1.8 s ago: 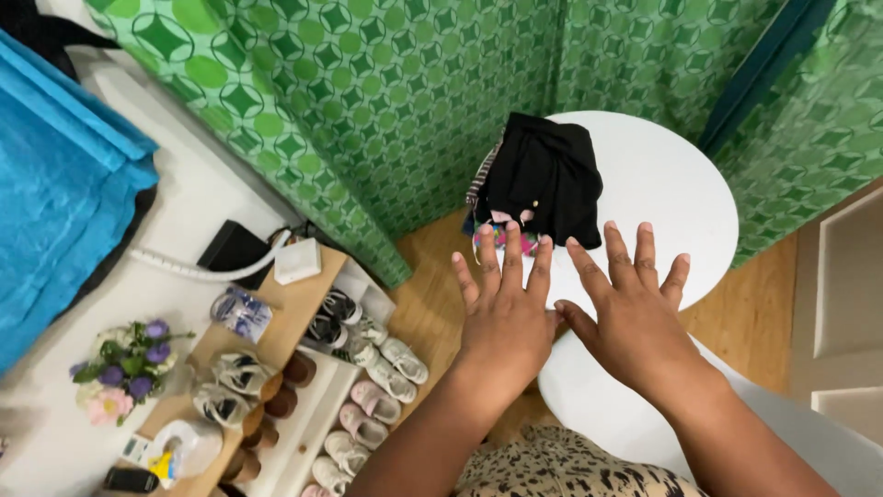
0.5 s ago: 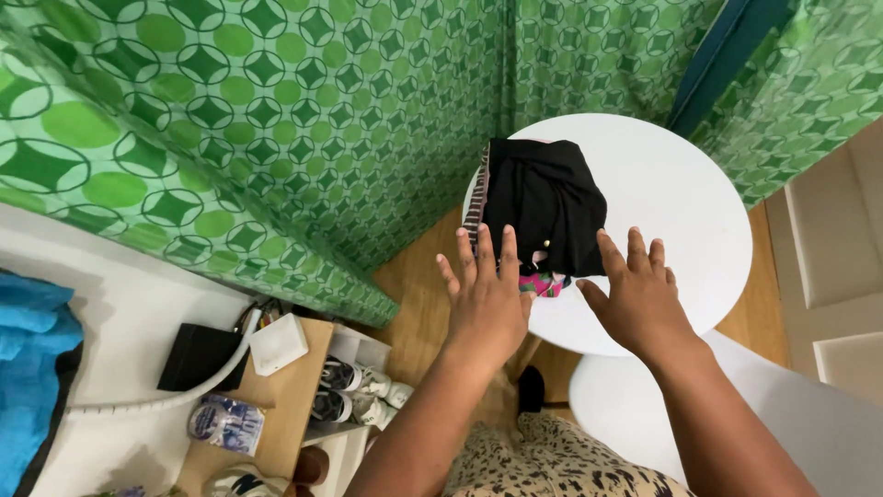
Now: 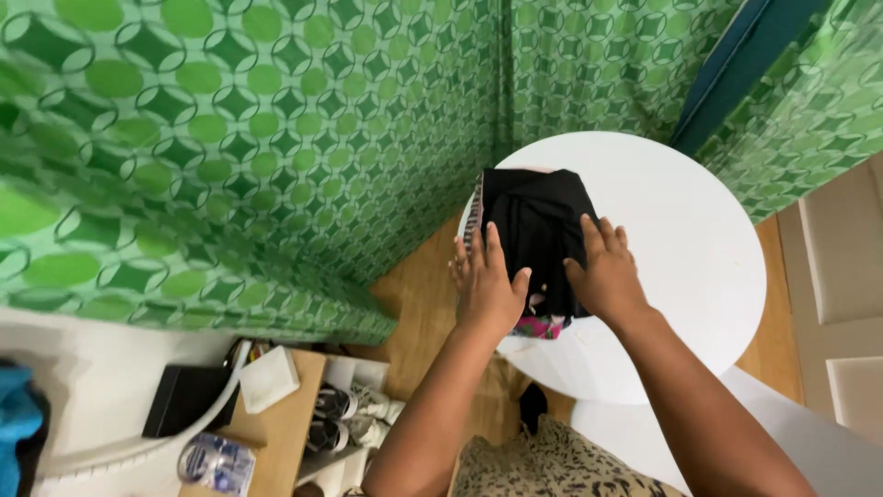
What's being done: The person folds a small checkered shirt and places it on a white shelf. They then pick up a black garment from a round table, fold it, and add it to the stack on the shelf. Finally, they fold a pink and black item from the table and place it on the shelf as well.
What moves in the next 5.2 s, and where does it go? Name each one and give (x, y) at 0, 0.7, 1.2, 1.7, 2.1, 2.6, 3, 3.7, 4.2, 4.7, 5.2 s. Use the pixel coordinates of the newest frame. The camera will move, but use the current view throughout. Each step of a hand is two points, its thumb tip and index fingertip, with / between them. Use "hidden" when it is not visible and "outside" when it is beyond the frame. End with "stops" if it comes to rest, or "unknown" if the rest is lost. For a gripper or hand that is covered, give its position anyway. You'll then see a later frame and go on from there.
black garment: (544, 237) (544, 237) (539, 249) (549, 259) (536, 261) (539, 257) (523, 287) (457, 363) (419, 436) outside outside
left hand: (526, 272)/(488, 224) (523, 220)/(491, 190) (528, 225)/(504, 219) (493, 220)/(498, 233) (508, 230)/(505, 225) (511, 235)/(521, 216) (477, 253)/(500, 246) (396, 325)/(425, 319) (344, 402)/(377, 385) outside/(308, 471) outside
right hand: (569, 265)/(590, 215) (544, 230)/(560, 187) (557, 223)/(553, 194) (509, 231)/(518, 205) (552, 227)/(546, 213) (575, 222)/(566, 218) (560, 261)/(539, 247) (477, 318)/(462, 306) (424, 390)/(412, 371) (358, 449)/(349, 436) outside

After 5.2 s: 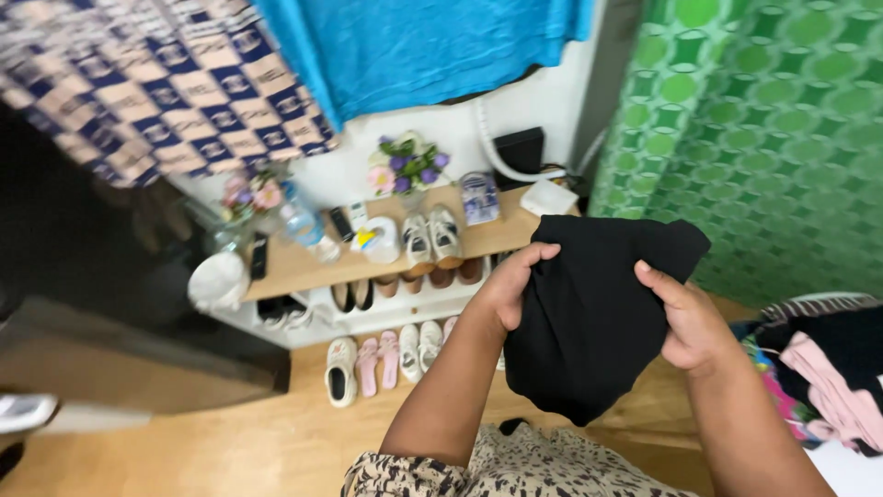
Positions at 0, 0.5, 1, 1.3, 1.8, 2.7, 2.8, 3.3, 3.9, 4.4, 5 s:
black garment: (590, 312) (524, 343) (425, 385) (341, 447) outside outside outside outside outside outside outside
left hand: (556, 248)/(578, 256) (474, 292)/(497, 293) (360, 350)/(390, 341) (258, 431)/(296, 410) outside outside outside outside outside outside outside
right hand: (642, 269)/(623, 262) (559, 287)/(543, 281) (441, 322)/(425, 314) (346, 375)/(336, 375) outside outside outside outside outside outside outside

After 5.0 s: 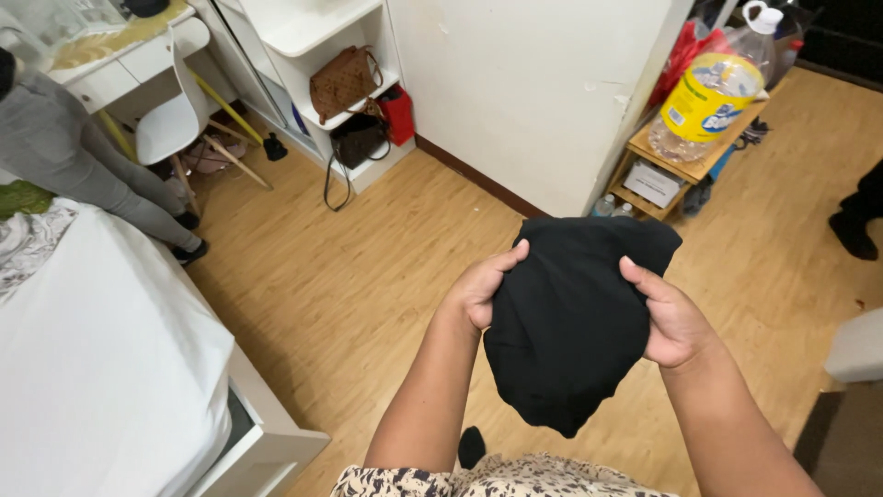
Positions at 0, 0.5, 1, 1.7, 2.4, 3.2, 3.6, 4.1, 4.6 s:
black garment: (570, 318) (487, 279) (471, 250) (516, 141) (485, 130) (418, 74) (416, 72) (435, 47) outside
left hand: (525, 242)/(553, 254) (440, 215)/(468, 222) (429, 207)/(446, 206) (436, 139)/(441, 155) (458, 122)/(474, 119) (374, 61)/(398, 50) (371, 55)/(395, 49) (390, 60)/(408, 63) outside
right hand: (626, 260)/(586, 260) (529, 220)/(496, 230) (510, 194)/(478, 209) (547, 97)/(524, 111) (509, 91)/(492, 110) (452, 46)/(472, 54) (446, 53)/(439, 70) (460, 15)/(446, 27) outside

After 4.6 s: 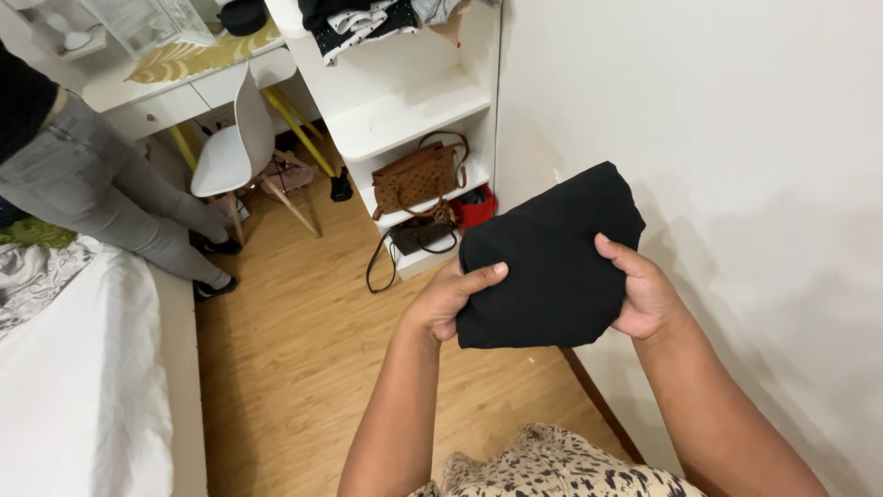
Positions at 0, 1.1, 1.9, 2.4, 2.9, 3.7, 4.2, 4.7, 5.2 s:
black garment: (548, 262) (523, 135) outside outside outside outside outside stops
left hand: (504, 267)/(509, 247) (477, 135)/(476, 120) (397, 10)/(402, 7) outside outside outside outside outside outside
right hand: (601, 240)/(573, 233) (570, 104)/(547, 110) outside outside outside outside outside outside outside

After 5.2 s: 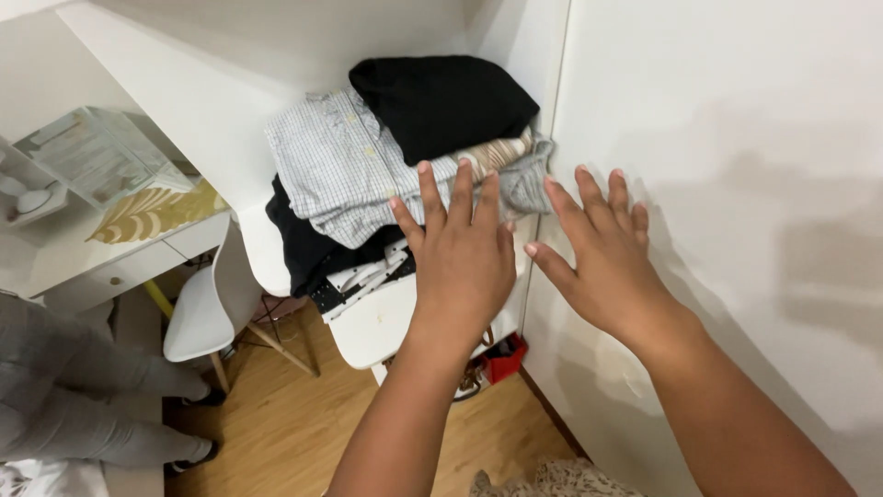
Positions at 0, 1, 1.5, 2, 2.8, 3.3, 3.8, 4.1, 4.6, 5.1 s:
left hand: (507, 227)/(489, 175) outside outside unknown
right hand: (532, 249)/(551, 186) outside outside unknown

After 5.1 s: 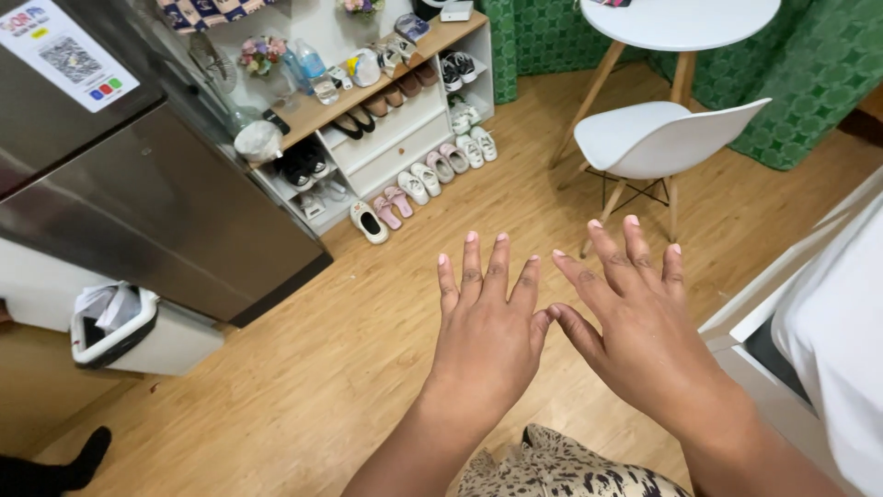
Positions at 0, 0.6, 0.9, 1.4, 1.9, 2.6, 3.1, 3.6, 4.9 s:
left hand: (547, 316)/(532, 257) (613, 263)/(609, 200) (630, 246)/(622, 179) (592, 181)/(591, 110) (545, 131)/(548, 66) (560, 81)/(562, 25) (603, 22)/outside (618, 9)/outside outside
right hand: (557, 316)/(557, 259) (625, 262)/(633, 206) (637, 243)/(649, 187) (598, 174)/(615, 127) (551, 121)/(568, 81) (566, 74)/(583, 38) (611, 19)/outside outside outside

